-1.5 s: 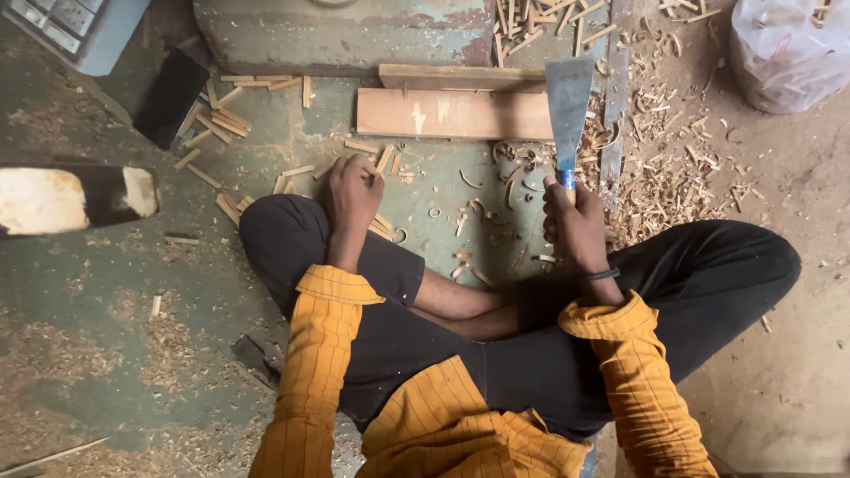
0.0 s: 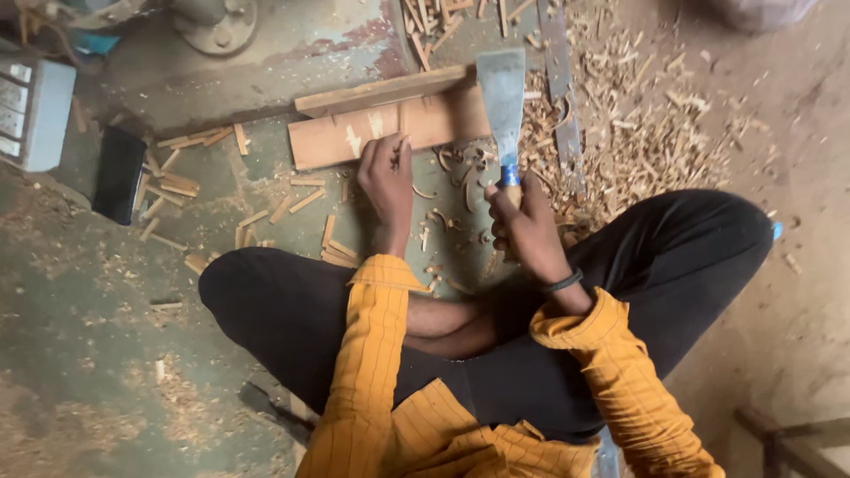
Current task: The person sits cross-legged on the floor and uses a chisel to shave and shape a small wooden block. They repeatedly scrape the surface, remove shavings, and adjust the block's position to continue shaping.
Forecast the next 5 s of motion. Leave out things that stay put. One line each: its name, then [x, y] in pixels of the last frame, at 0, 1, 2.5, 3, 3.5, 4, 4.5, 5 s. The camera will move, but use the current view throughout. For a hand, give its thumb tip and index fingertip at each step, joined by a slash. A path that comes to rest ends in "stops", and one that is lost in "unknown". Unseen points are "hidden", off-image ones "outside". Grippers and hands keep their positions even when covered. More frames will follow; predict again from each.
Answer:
wide-bladed chisel with blue collar: [507, 149] [481, 181] [432, 199] [433, 197] [429, 197] [430, 158] [501, 217] [471, 212]
small wooden stick: [402, 119] [412, 103] [413, 115] [413, 115] [413, 115] [413, 115] [413, 115] [403, 125]
left hand: [406, 141]/[400, 135] [415, 109]/[407, 121] [439, 197]/[457, 213] [440, 196]/[458, 210] [439, 204]/[456, 224] [439, 162]/[447, 191] [422, 163]/[428, 151] [404, 135]/[399, 126]
right hand: [491, 190]/[503, 194] [490, 222]/[478, 187] [446, 260]/[450, 222] [443, 258]/[448, 221] [441, 263]/[443, 222] [434, 221]/[441, 181] [500, 264]/[513, 225] [474, 265]/[485, 225]

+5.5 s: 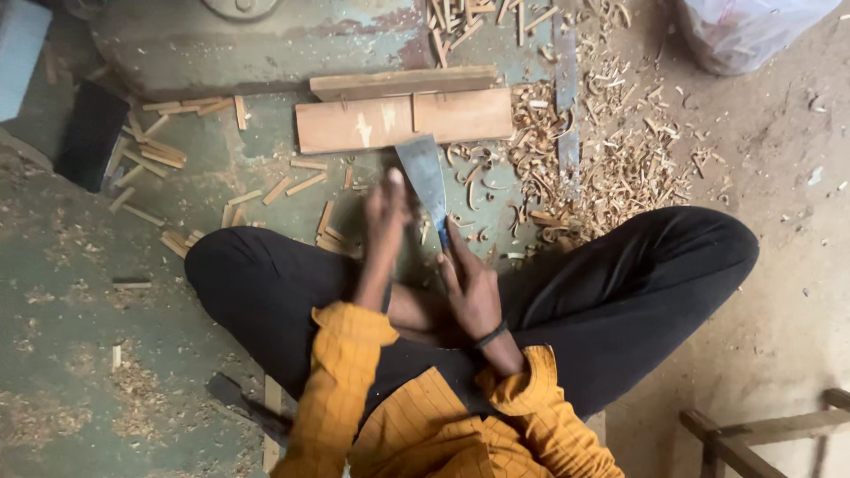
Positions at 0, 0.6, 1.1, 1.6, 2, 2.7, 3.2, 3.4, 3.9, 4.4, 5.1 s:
wide-bladed chisel with blue collar: [436, 207] [426, 197] [423, 155] [438, 200] [425, 197] [424, 158] [486, 219] [478, 213] [438, 213] [422, 199] [423, 176]
left hand: [395, 175]/[409, 185] [434, 204]/[450, 217] [430, 155]/[434, 171] [430, 183]/[445, 200] [432, 205]/[446, 217] [430, 169]/[433, 187] [410, 127]/[406, 123] [414, 109]/[409, 108] [400, 147]/[394, 156] [432, 202]/[448, 218] [432, 184]/[446, 200]
right hand: [442, 257]/[453, 219] [436, 253]/[439, 208] [433, 219]/[437, 169] [443, 252]/[456, 212] [435, 251]/[442, 212] [426, 219]/[439, 179] [487, 261]/[482, 233] [481, 258]/[483, 228] [444, 258]/[456, 218] [432, 250]/[437, 213] [433, 244]/[442, 197]

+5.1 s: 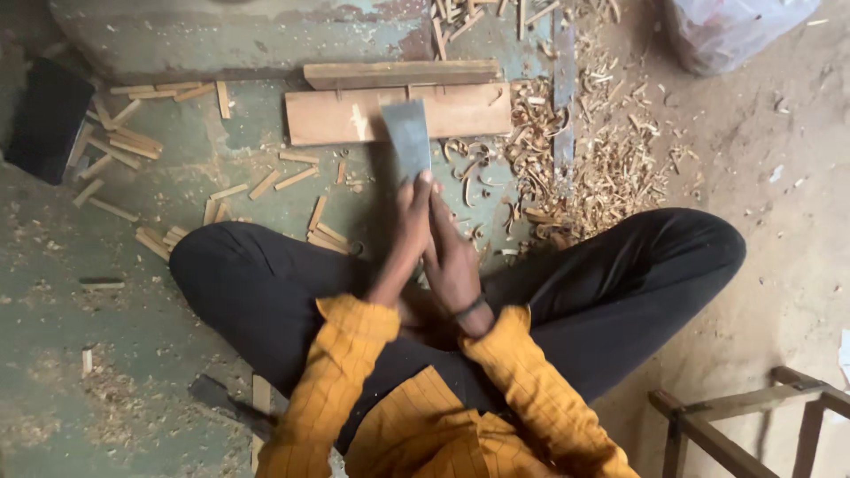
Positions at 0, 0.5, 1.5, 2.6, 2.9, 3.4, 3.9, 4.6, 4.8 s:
wide-bladed chisel with blue collar: [416, 170] [416, 190] [475, 222] [456, 207] [467, 215] [454, 209] [457, 212] [459, 212] [444, 212]
small wooden stick: [263, 185] [263, 185] [263, 185] [273, 165] [275, 160] [376, 124] [405, 110] [415, 104] [415, 97]
left hand: [424, 177]/[437, 193] [423, 192]/[434, 209] [419, 160]/[420, 160] [272, 168]/[269, 153] [273, 151]/[271, 139] [381, 135]/[369, 132] [403, 127]/[395, 121] [417, 127]/[401, 119] [412, 151]/[404, 157]
right hand: [428, 239]/[437, 192] [430, 249]/[437, 203] [473, 263]/[476, 232] [457, 249]/[461, 216] [467, 253]/[472, 220] [454, 255]/[461, 220] [454, 257]/[463, 222] [458, 256]/[469, 223] [443, 258]/[460, 218]

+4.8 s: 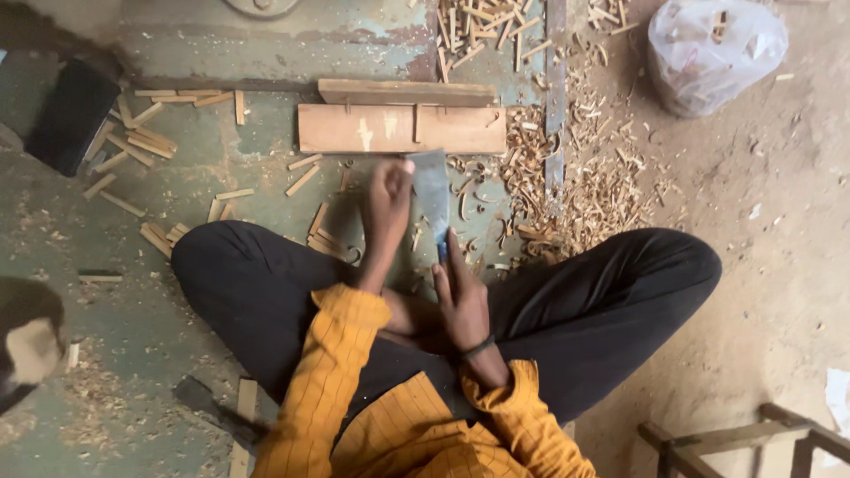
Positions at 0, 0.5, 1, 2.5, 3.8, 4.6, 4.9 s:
wide-bladed chisel with blue collar: [440, 226] [419, 209] [418, 170] [443, 183] [413, 190] [414, 158] [474, 217]
left hand: [412, 168]/[404, 173] [427, 214]/[440, 229] [423, 175]/[427, 197] [451, 194]/[446, 197] [426, 180]/[436, 202] [427, 151]/[428, 174] [402, 140]/[398, 142]
right hand: [437, 269]/[455, 232] [427, 262]/[437, 222] [418, 223]/[432, 179] [438, 254]/[451, 204] [418, 245]/[434, 196] [412, 203]/[429, 167] [470, 253]/[465, 233]

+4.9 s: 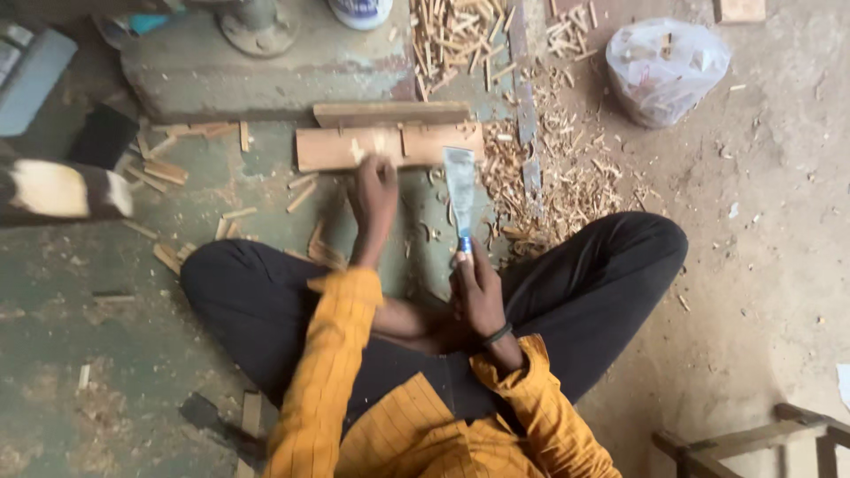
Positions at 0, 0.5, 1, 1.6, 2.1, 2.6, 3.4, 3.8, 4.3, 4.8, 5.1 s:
wide-bladed chisel with blue collar: [462, 223] [471, 221] [465, 224] [407, 219] [401, 197] [414, 218] [406, 225] [405, 225] [404, 223] [402, 208] [410, 191]
left hand: [391, 158]/[388, 161] [422, 151]/[414, 148] [402, 145]/[400, 146] [408, 219]/[425, 238] [411, 195]/[419, 218] [424, 215]/[435, 228] [415, 233]/[428, 250] [414, 232]/[428, 248] [413, 227]/[427, 245] [413, 204]/[416, 224] [419, 192]/[429, 210]
right hand: [461, 256]/[456, 240] [467, 252]/[456, 246] [458, 258]/[455, 241] [419, 262]/[427, 222] [409, 243]/[417, 204] [418, 262]/[429, 223] [414, 272]/[422, 234] [413, 272]/[420, 234] [415, 273]/[422, 234] [411, 257]/[419, 216] [414, 242]/[425, 204]

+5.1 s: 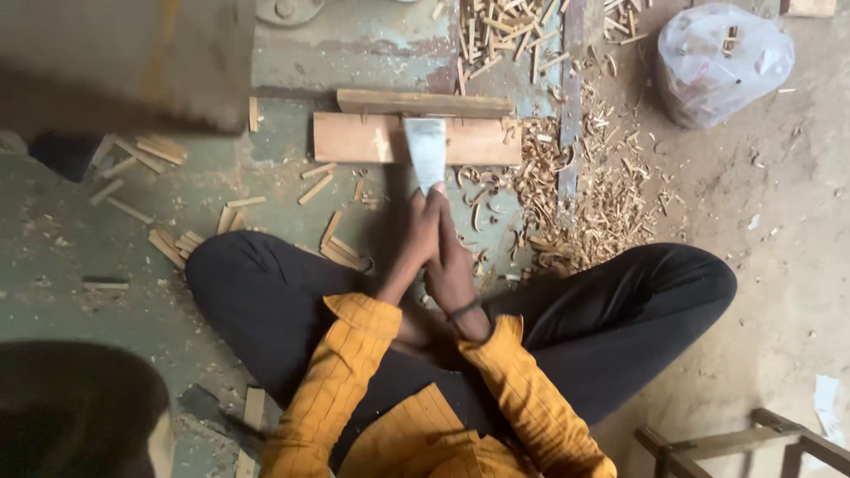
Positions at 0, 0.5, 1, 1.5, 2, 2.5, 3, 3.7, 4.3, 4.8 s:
wide-bladed chisel with blue collar: [430, 183] [423, 211] [417, 173] [493, 233] [465, 233] [421, 211] [419, 176] [425, 201] [441, 190] [467, 227]
left hand: [441, 185]/[448, 203] [432, 212]/[444, 228] [429, 163]/[438, 189] [398, 136]/[410, 130] [427, 122]/[414, 115] [426, 214]/[439, 223] [426, 181]/[422, 198] [434, 203]/[439, 217] [428, 163]/[439, 187] [416, 123]/[413, 123]
right hand: [432, 241]/[446, 200] [433, 268]/[443, 226] [418, 219]/[435, 181] [489, 269]/[483, 247] [463, 270]/[473, 236] [426, 257]/[440, 216] [421, 228]/[436, 188] [431, 250]/[443, 208] [441, 233]/[446, 201] [462, 265]/[469, 237]

